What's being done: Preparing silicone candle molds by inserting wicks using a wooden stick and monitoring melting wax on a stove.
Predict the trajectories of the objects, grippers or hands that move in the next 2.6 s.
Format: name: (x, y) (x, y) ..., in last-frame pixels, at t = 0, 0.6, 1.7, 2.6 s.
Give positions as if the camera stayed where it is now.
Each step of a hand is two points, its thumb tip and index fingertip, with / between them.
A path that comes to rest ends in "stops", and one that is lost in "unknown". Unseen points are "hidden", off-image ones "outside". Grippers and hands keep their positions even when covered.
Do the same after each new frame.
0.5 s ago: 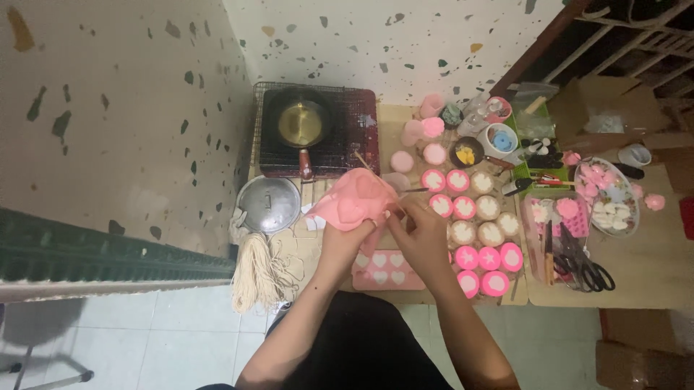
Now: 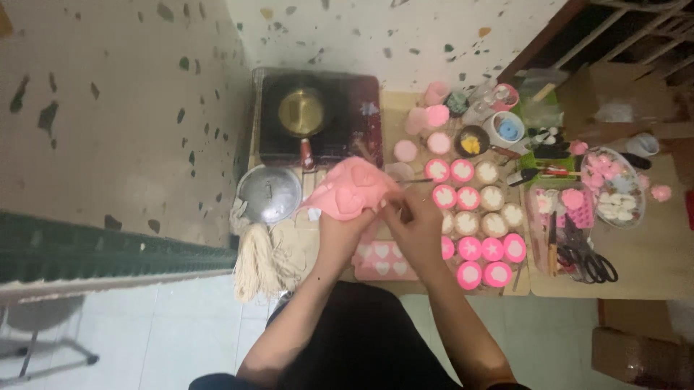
pink silicone heart mold: (352, 190) (291, 183) (342, 184) (336, 191)
left hand: (380, 206)/(366, 189) (312, 212)/(312, 197) (356, 215)/(350, 196) (369, 219)/(360, 201)
right hand: (388, 205)/(391, 199) (325, 254)/(319, 249) (385, 217)/(383, 196) (385, 216)/(396, 194)

